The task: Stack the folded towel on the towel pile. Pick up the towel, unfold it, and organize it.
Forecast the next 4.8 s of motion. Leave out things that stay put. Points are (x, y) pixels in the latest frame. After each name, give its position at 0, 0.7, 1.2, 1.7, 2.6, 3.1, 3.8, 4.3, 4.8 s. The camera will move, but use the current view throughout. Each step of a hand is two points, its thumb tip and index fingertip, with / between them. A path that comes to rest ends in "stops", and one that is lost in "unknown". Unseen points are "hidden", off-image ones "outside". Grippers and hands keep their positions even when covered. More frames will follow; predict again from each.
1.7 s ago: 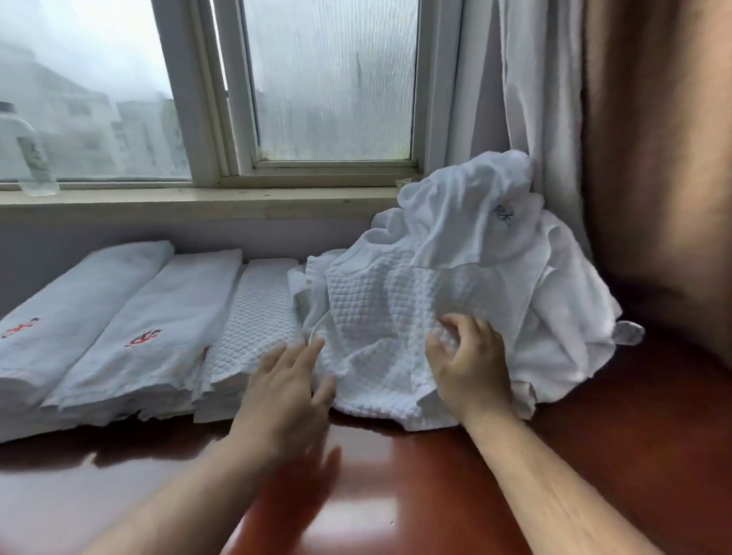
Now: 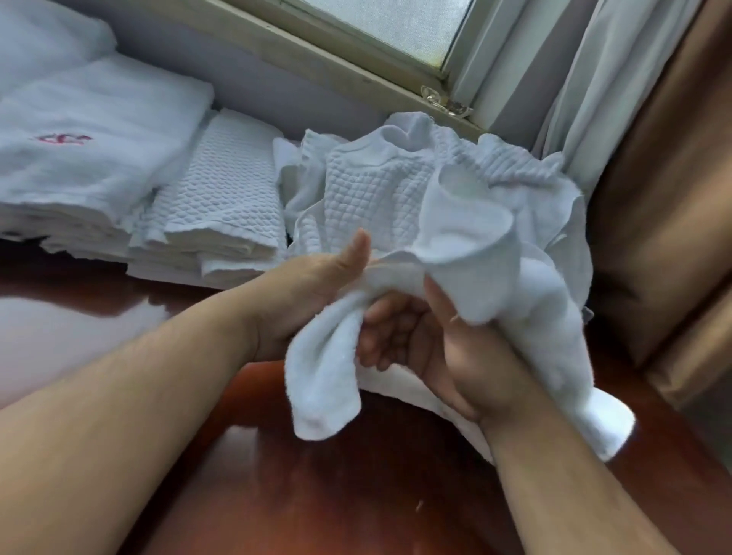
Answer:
white towel with purple flower emblem: (486, 292) (381, 327) (377, 338) (276, 408) (246, 401) (319, 388) (329, 418) (290, 403) (191, 416)
left hand: (379, 234)/(385, 322) (319, 197)/(348, 220) (339, 373)/(344, 364) (69, 273)/(57, 312) (178, 436)/(194, 344) (187, 432)/(204, 348) outside outside (281, 411)/(299, 368)
right hand: (403, 281)/(369, 327) (404, 280)/(439, 269) (410, 293)/(441, 306) (422, 261)/(443, 267) (310, 431)/(315, 384) (439, 322)/(455, 290) (150, 384)/(169, 343) (131, 388)/(150, 333) (421, 401)/(420, 391)

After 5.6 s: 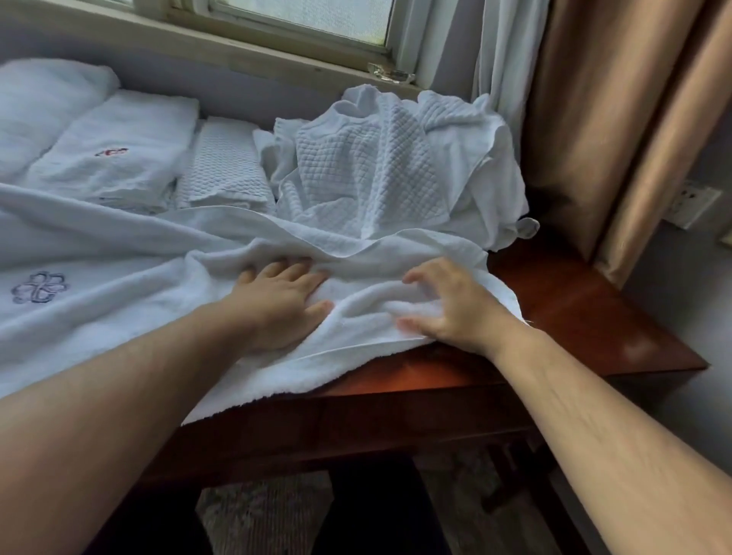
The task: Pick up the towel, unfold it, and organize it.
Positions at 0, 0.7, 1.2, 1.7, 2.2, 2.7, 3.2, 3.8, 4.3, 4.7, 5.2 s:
white towel with purple flower emblem: (229, 303) (241, 302) (248, 310) (270, 343) (297, 337) (283, 358) (297, 356) (296, 360) (290, 356) (286, 360) (292, 355)
left hand: (330, 299)/(326, 266) (347, 290)/(351, 271) (350, 293)/(349, 267) (344, 298)/(344, 275) (327, 239)/(326, 237) (365, 300)/(362, 285) (373, 308)/(376, 307) (371, 315)/(377, 308) (366, 320)/(377, 303) (361, 318)/(370, 302) (368, 311)/(374, 279)
right hand: (396, 324)/(403, 283) (430, 287)/(434, 287) (429, 278)/(455, 313) (426, 274)/(458, 275) (440, 224)/(434, 229) (481, 258)/(487, 257) (525, 291)/(545, 255) (412, 271)/(440, 252) (484, 241)/(508, 257) (502, 263)/(521, 251) (441, 268)/(474, 267)

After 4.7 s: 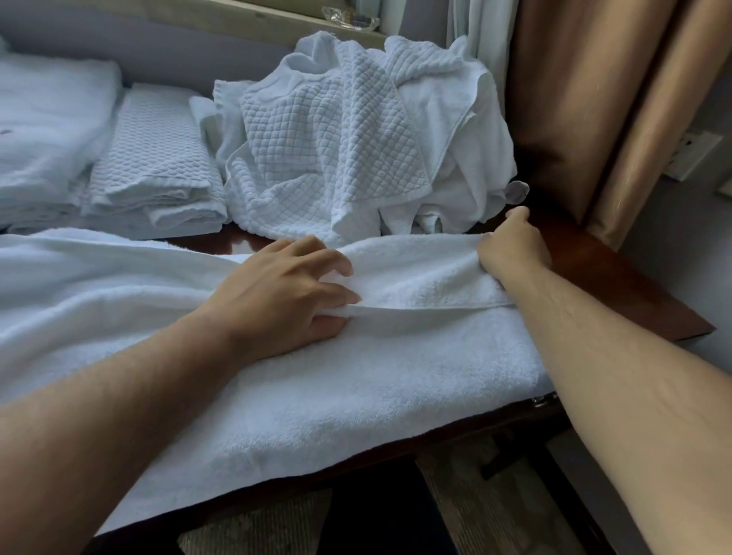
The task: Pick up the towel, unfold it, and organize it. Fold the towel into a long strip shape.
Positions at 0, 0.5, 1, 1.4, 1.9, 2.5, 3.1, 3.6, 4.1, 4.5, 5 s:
white towel with purple flower emblem: (257, 372) (263, 368) (221, 384) (233, 358) (226, 373) (206, 416) (191, 417) (199, 390) (231, 380) (235, 379) (246, 376)
left hand: (338, 319)/(348, 298) (345, 311)/(349, 272) (114, 304)/(79, 227) (41, 289)/outside outside outside outside outside (101, 313)/(102, 292) (63, 249)/(66, 258) (79, 266)/(66, 258)
right hand: (493, 237)/(513, 220) (427, 249)/(462, 243) (197, 298)/(223, 251) (46, 307)/(90, 234) (115, 288)/(99, 267) (1, 359)/(58, 349) outside/(50, 324) (42, 327)/(101, 305) (232, 280)/(246, 285) (239, 281)/(285, 290) (250, 230)/(269, 244)

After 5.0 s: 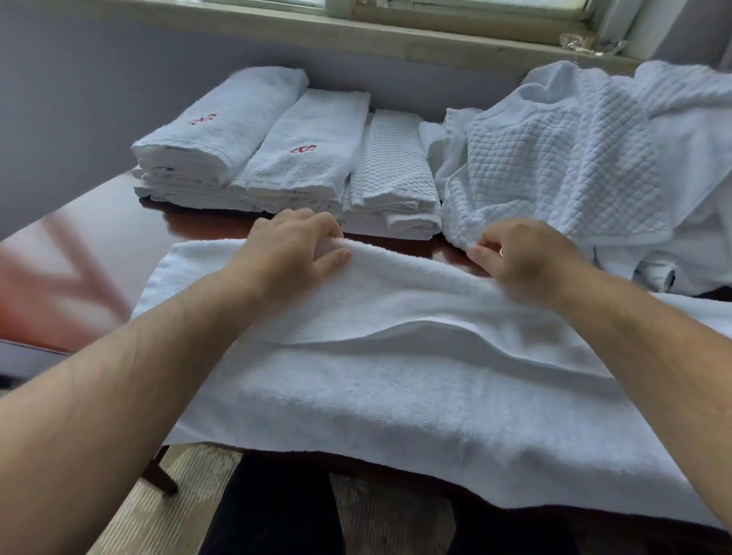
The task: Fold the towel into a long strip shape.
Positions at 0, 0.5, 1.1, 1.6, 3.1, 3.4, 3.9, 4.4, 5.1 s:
white towel with purple flower emblem: (435, 372) (437, 374) (437, 371) (442, 371) (415, 364) (425, 361) (443, 367) (446, 369) (450, 372)
left hand: (345, 249)/(336, 241) (426, 339)/(426, 338) (433, 302)/(435, 301) (471, 322)/(467, 261) (576, 373)/(556, 309) (594, 353)/(619, 306) (609, 358)/(647, 333) (592, 358)/(609, 297) (614, 364)/(620, 327)
right hand: (465, 245)/(477, 261) (473, 252)/(505, 287) (509, 260)/(511, 264) (581, 303)/(608, 275) (580, 287)/(591, 298) outside outside outside (681, 300)/(710, 305)

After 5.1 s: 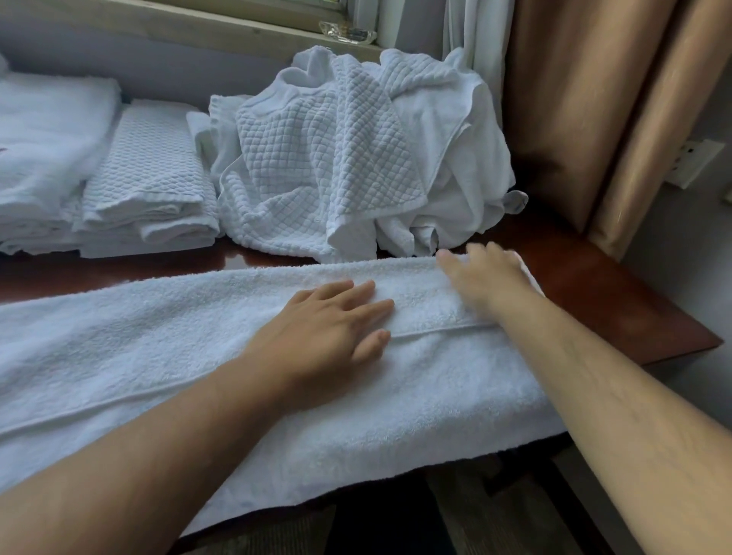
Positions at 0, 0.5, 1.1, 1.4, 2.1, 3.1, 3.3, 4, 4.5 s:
white towel with purple flower emblem: (263, 383) (226, 399) (204, 394) (214, 393) (145, 441) (143, 353) (154, 348) (201, 338) (243, 335)
left hand: (386, 329)/(395, 291) (279, 354)/(287, 293) outside outside outside outside outside (24, 286)/(47, 254) (263, 329)/(258, 304)
right hand: (443, 253)/(467, 251) (427, 272)/(425, 261) (13, 374)/(52, 298) (9, 365)/(53, 298) outside outside (20, 387)/(46, 393) (84, 301)/(123, 267) (342, 344)/(338, 310)

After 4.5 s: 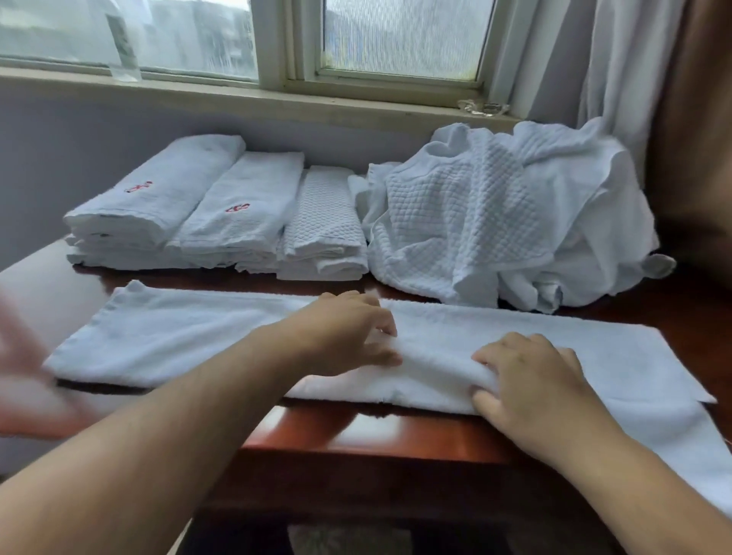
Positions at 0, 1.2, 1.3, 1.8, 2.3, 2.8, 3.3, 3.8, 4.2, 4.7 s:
white towel with purple flower emblem: (383, 355) (369, 349) (369, 349) (375, 348) (369, 354) (364, 350) (394, 350) (366, 351) (365, 345) (361, 337)
left hand: (401, 353)/(396, 332) (550, 320)/(540, 310) (545, 320)/(529, 317) (534, 289)/(517, 300) (543, 320)/(534, 300) (514, 324)/(511, 315) (234, 321)/(232, 294) (161, 298)/(151, 277) (154, 302)/(109, 307) (122, 276)/(131, 262)
right hand: (465, 379)/(461, 348) (568, 359)/(577, 343) (622, 368)/(610, 338) (646, 306)/(642, 312) (638, 285)/(640, 291) (580, 327)/(597, 314) (297, 327)/(321, 300) (236, 329)/(260, 289) (235, 329)/(259, 289) (241, 314)/(250, 291)

